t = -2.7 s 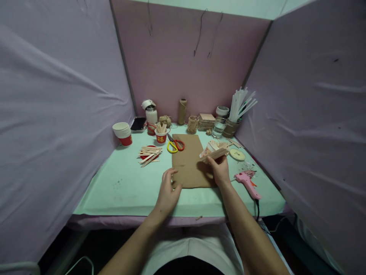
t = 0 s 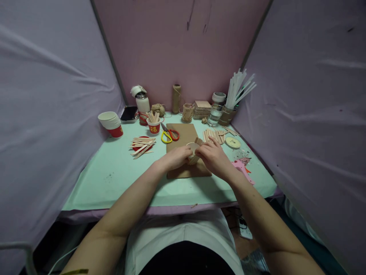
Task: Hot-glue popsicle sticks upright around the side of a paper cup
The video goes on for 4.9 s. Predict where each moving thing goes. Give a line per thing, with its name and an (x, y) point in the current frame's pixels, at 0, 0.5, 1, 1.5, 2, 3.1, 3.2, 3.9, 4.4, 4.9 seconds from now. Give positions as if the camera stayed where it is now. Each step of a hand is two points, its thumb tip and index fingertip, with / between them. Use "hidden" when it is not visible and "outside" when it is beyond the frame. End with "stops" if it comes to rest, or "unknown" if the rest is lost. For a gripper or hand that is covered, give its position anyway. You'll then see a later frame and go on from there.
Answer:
left hand: (187, 160)/(191, 161) (194, 162)/(192, 162) (192, 159)/(189, 163) (187, 156)/(185, 160) (188, 158)/(185, 159) (191, 149)/(181, 156) (191, 150)/(181, 156) (188, 146)/(180, 152) (189, 147)/(181, 153) (185, 142)/(181, 149)
right hand: (199, 152)/(195, 156) (197, 154)/(197, 157) (203, 150)/(201, 144) (199, 152)/(198, 150) (195, 155)/(194, 153) (191, 161)/(197, 147) stops

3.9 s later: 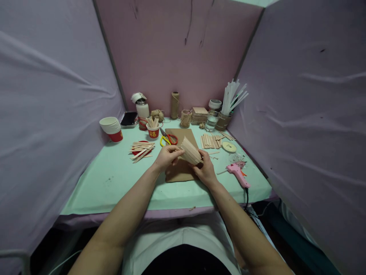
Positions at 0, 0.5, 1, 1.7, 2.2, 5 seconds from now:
left hand: (186, 150)/(179, 156) (188, 150)/(180, 156) (184, 146)/(180, 153) (188, 155)/(185, 156) (187, 161)/(190, 156) (182, 147)/(175, 136)
right hand: (192, 164)/(197, 151) (192, 164)/(197, 151) (191, 163)/(197, 151) (189, 165)/(194, 152) (188, 165)/(193, 155) (206, 145)/(209, 143)

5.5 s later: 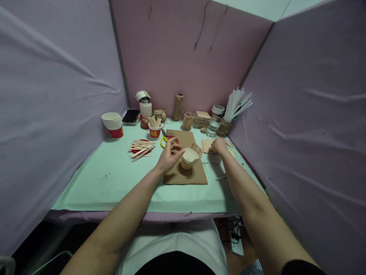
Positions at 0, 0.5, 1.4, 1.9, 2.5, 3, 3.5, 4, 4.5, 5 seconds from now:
wooden popsicle stick: hidden hidden (189, 160) (178, 166) (174, 169) (175, 169) (179, 176) (181, 179) stops
pink hot glue gun: (236, 181) (236, 181) (236, 181) (236, 181) (234, 178) (243, 172) (211, 193) stops
left hand: (184, 150)/(177, 139) (184, 151)/(178, 140) (187, 163)/(184, 159) (184, 170)/(180, 169) (174, 168)/(173, 167) (177, 169)/(175, 168) (180, 177)/(180, 175) (183, 180)/(181, 178) stops

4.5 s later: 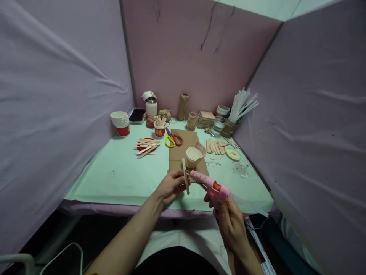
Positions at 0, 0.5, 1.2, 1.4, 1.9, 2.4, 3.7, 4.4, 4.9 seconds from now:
wooden popsicle stick: (186, 176) (186, 177) (184, 174) (184, 174) (183, 172) (181, 170) (180, 169) (192, 173) (198, 162)
pink hot glue gun: (212, 188) (212, 188) (212, 190) (212, 192) (211, 194) (211, 195) (236, 175) (234, 178) (234, 178)
left hand: (188, 177)/(187, 177) (188, 177)/(187, 176) (186, 175)/(185, 174) (186, 175)/(185, 173) (185, 173)/(184, 172) (183, 172)/(183, 169) (183, 170)/(181, 167) (191, 179)/(193, 174) (185, 163)/(197, 158)
right hand: (216, 198)/(207, 194) (216, 199)/(207, 199) (218, 201)/(210, 206) (217, 202)/(210, 206) (218, 205)/(209, 209) (218, 207)/(211, 212) (236, 177)/(243, 173) (197, 169)/(197, 175) (203, 163)/(199, 163)

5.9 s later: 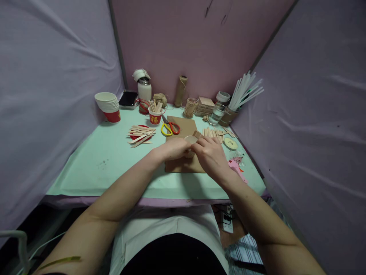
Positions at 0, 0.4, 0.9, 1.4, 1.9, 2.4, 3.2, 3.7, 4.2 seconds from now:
paper cup with popsicle sticks glued on: (191, 145) (191, 145) (191, 146) (186, 140) (186, 137) (185, 139) (184, 140) (181, 139) (184, 138)
left hand: (189, 153)/(188, 155) (189, 153)/(189, 155) (192, 154)/(189, 156) (188, 147)/(183, 148) (190, 141)/(184, 144) (186, 138)/(179, 146) (185, 133)/(179, 142) (181, 130)/(178, 136) (183, 133)/(184, 135)
right hand: (192, 147)/(193, 150) (194, 145)/(195, 148) (194, 145)/(196, 149) (201, 141)/(202, 134) (187, 152)/(189, 138) (187, 151)/(188, 139) (186, 153)/(187, 140) (188, 149)/(192, 139) (194, 142)/(195, 145)

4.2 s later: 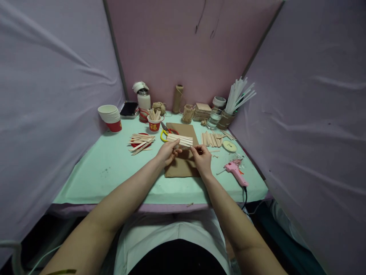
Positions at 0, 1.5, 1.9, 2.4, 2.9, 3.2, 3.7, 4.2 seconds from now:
left hand: (181, 139)/(181, 141) (185, 143)/(182, 143) (185, 142)/(181, 143) (181, 139)/(180, 142) (186, 149)/(186, 146) (186, 150)/(185, 147) (185, 150)/(185, 149) (184, 146)/(185, 147)

